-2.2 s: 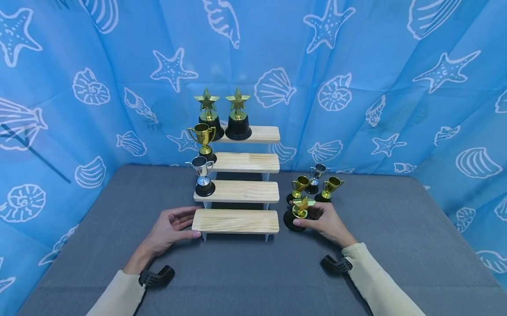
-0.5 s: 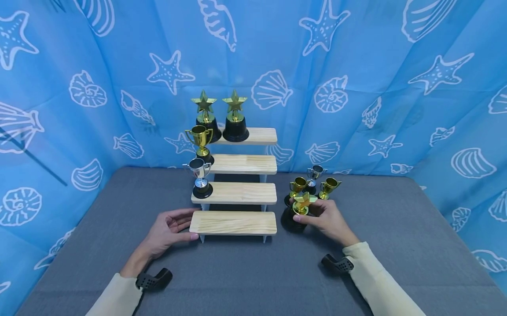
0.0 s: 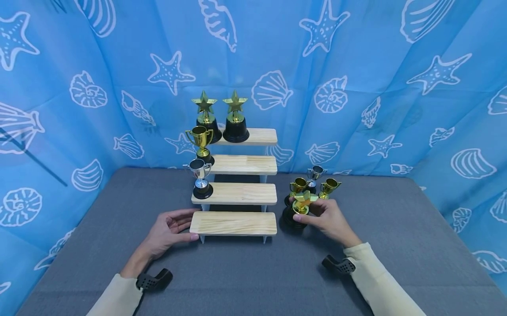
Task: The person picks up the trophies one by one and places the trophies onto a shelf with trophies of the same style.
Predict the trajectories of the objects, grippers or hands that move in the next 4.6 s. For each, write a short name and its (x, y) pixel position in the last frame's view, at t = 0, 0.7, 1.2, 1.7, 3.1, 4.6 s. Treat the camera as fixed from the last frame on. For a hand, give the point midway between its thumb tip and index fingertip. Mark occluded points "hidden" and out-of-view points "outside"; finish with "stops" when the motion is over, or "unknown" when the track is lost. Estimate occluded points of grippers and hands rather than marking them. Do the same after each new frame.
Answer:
gold star trophy: (299, 210) (304, 205) (306, 196) (307, 185) (300, 160) (287, 136)
right hand: (299, 208) (303, 204) (305, 194) (303, 184) (296, 160) (284, 136)

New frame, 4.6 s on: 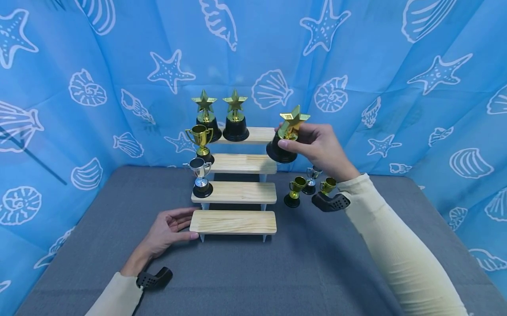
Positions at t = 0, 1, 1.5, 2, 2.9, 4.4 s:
gold star trophy: (288, 135) (273, 120) (267, 122) (264, 125) (264, 124) (265, 119)
right hand: (284, 135) (270, 124) (264, 127) (261, 129) (262, 128) (263, 123)

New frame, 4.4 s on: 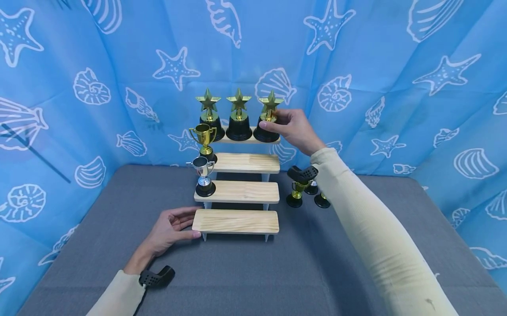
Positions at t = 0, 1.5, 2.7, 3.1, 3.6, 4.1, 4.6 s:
right hand: (266, 122) (274, 114) (299, 130) (306, 140) (313, 153) (323, 160) (337, 167)

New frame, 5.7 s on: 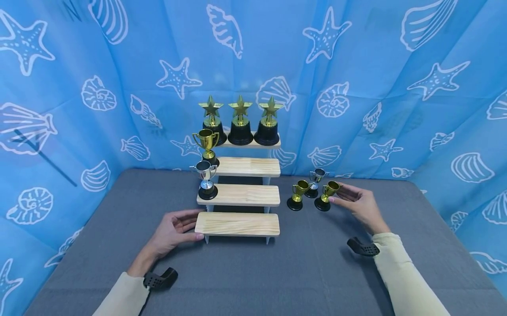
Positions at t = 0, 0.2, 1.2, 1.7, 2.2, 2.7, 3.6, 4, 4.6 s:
gold cup trophy: (327, 195) (327, 195) (327, 195) (327, 195) (328, 196) (334, 192) (334, 178) (325, 171) (303, 164)
right hand: (338, 190) (334, 194) (326, 197) (326, 197) (327, 198) (332, 194) (329, 182) (318, 175) (297, 170)

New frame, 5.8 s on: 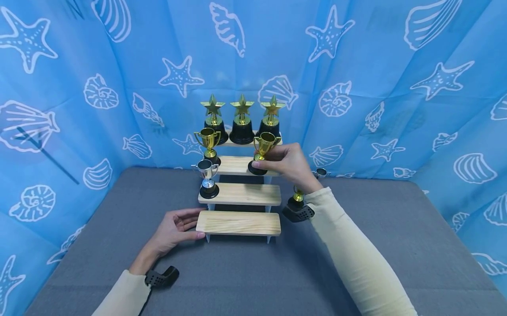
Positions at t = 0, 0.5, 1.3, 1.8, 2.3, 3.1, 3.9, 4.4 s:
gold cup trophy: (262, 152) (249, 151) (241, 150) stops
right hand: (259, 161) (246, 159) (239, 158) (239, 156) (248, 154) (289, 159) (308, 176) (308, 186)

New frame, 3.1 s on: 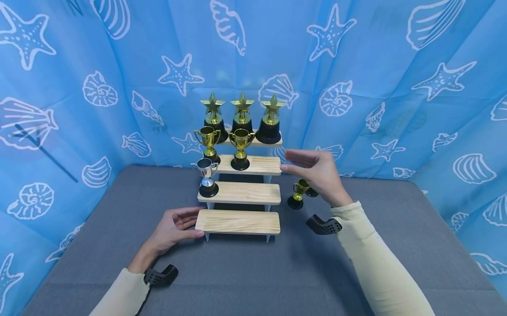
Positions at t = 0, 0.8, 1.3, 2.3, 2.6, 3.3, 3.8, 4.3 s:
gold cup trophy: (299, 193) (299, 193) (299, 193) (299, 193) (300, 192) (309, 170) (293, 156) (277, 152)
right hand: (289, 159) (308, 176) (308, 185) (300, 198) (302, 198) (307, 177) (292, 164) (276, 161)

